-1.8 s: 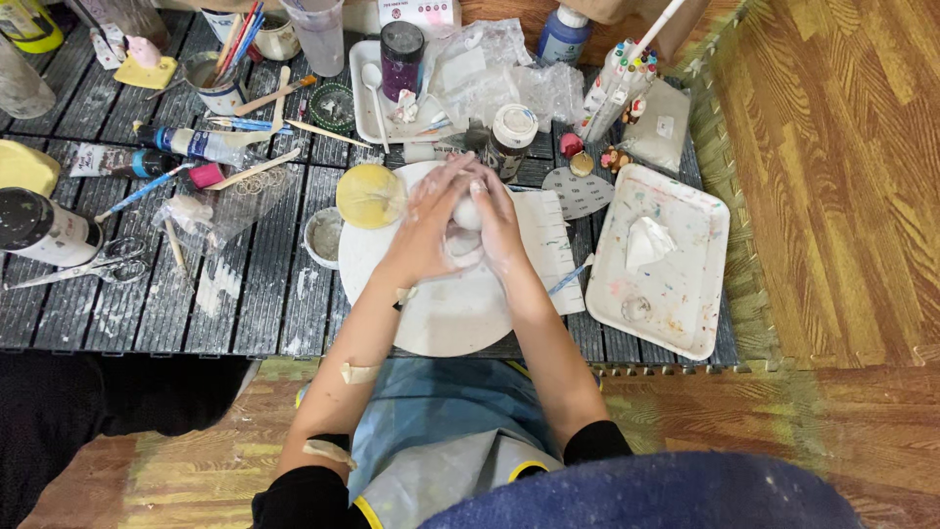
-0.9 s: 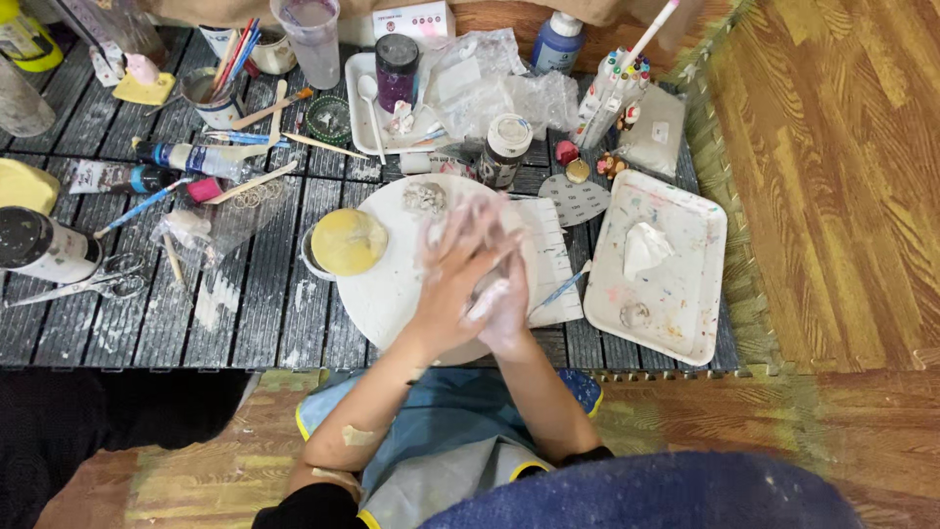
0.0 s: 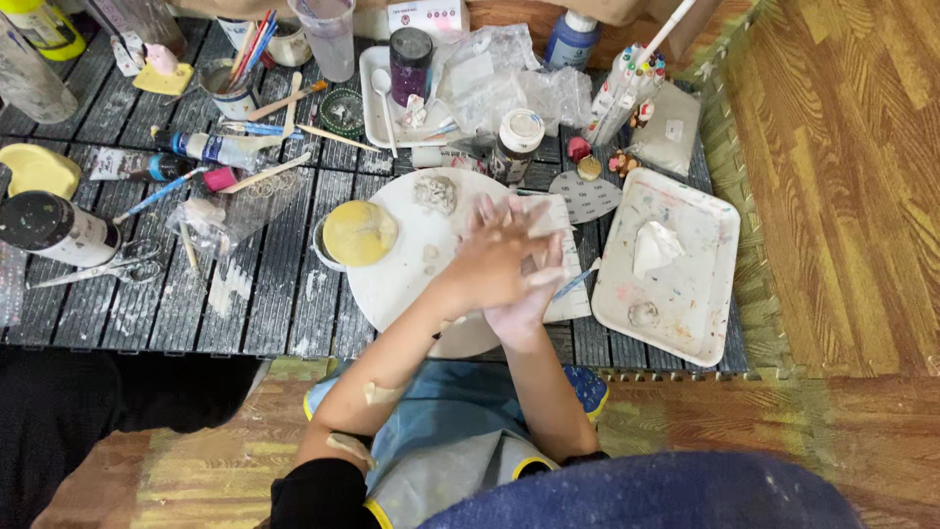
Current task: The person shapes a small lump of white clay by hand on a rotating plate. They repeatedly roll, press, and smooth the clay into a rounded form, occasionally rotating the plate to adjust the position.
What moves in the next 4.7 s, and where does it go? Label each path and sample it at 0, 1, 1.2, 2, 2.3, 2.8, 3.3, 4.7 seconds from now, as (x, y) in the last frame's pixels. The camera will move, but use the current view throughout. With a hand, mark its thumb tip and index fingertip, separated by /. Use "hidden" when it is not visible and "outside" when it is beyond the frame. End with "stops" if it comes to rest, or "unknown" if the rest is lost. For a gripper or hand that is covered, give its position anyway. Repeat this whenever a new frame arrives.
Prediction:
smooth white clay ball: hidden (500, 248) (472, 267) (460, 262) (456, 263) (468, 243) (454, 249) (469, 268)
left hand: (556, 274)/(555, 232) (447, 239)/(468, 200) (431, 213)/(471, 176) (407, 229)/(457, 192) (389, 227)/(452, 188) (482, 258)/(473, 208) (462, 269)/(450, 234) (467, 283)/(471, 244)
right hand: (562, 239)/(517, 198) (518, 221)/(514, 190) (472, 242)/(472, 201) (551, 236)/(537, 196) (511, 247)/(508, 185) (487, 226)/(467, 210) (462, 271)/(466, 229) (469, 271)/(471, 249)

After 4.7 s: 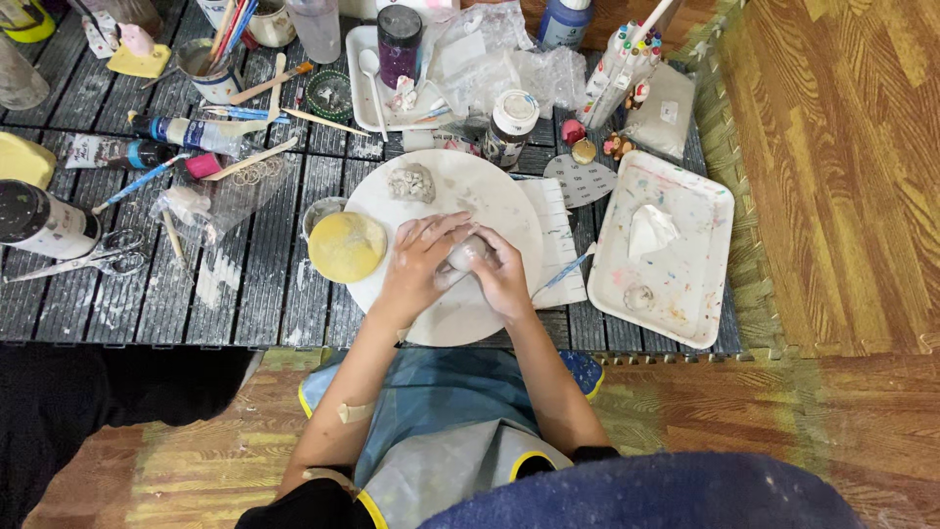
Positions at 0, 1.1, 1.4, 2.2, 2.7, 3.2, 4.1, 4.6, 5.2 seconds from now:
right hand: (468, 254)/(469, 231) (469, 257)/(468, 225) (496, 234)/(467, 225) (491, 237)/(469, 228) (485, 240)/(469, 234) (493, 234)/(472, 234) (486, 241)/(474, 213) (482, 245)/(474, 218) (496, 241)/(478, 213)

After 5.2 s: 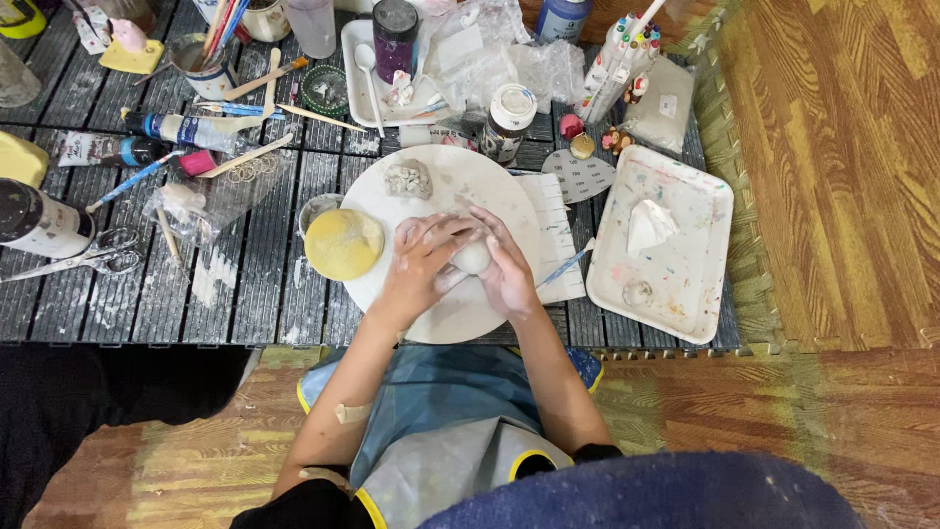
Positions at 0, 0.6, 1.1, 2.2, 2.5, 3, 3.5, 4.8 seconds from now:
left hand: (467, 272)/(475, 233) (472, 270)/(468, 223) (472, 274)/(469, 227) (475, 273)/(457, 218) (475, 286)/(465, 223) (474, 277)/(468, 230) (474, 275)/(462, 218) (477, 275)/(472, 227)
right hand: (492, 238)/(474, 210) (491, 236)/(481, 208) (502, 235)/(472, 216) (479, 247)/(475, 216) (493, 237)/(473, 217) (488, 240)/(470, 216) (476, 265)/(472, 215) (509, 241)/(468, 221)

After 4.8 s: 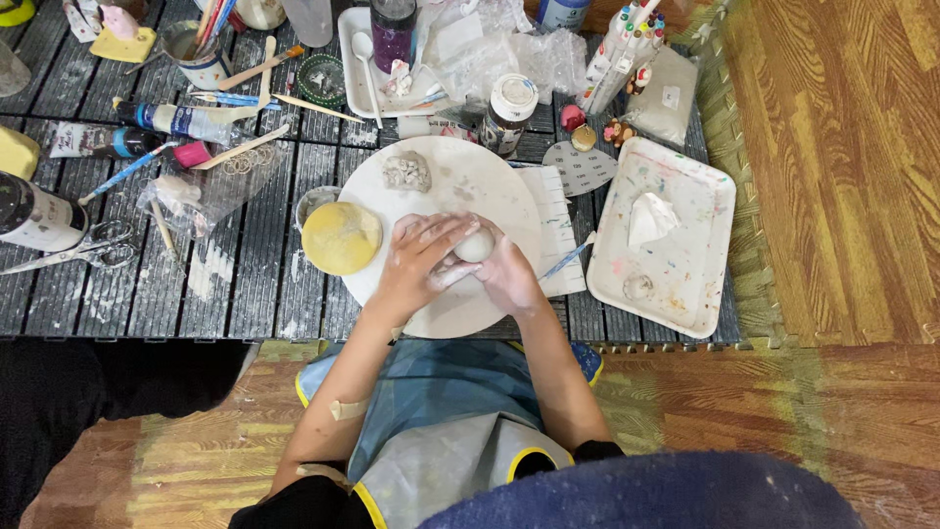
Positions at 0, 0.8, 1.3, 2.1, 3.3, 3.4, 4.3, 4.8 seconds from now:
right hand: (510, 236)/(468, 216) (490, 246)/(475, 221) (495, 246)/(479, 209) (482, 252)/(478, 222) (483, 246)/(478, 224) (494, 229)/(480, 224) (524, 226)/(508, 205) (493, 241)/(472, 215)

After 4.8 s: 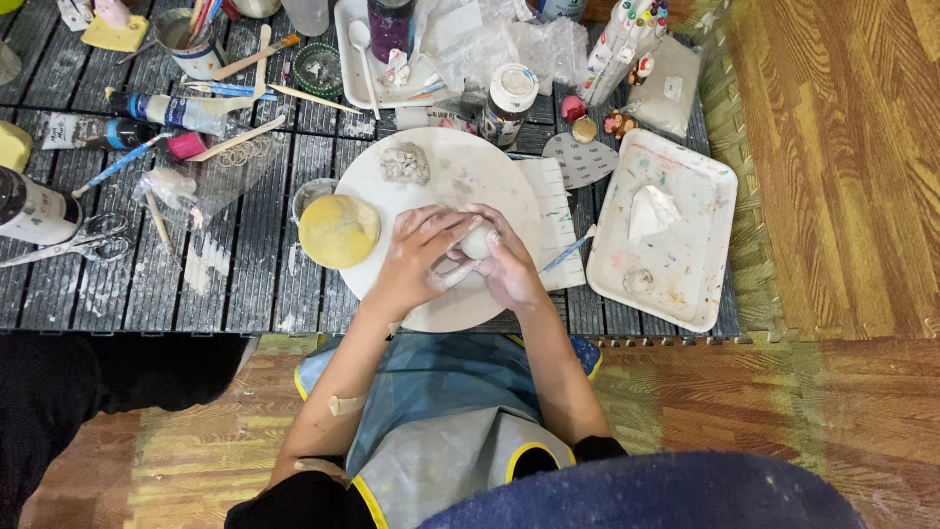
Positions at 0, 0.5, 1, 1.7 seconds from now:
left hand: (471, 266)/(475, 220) (479, 271)/(477, 223) (472, 266)/(468, 212) (489, 277)/(472, 196)
right hand: (492, 234)/(470, 207) (505, 224)/(474, 203) (498, 225)/(463, 202) (511, 205)/(483, 186)

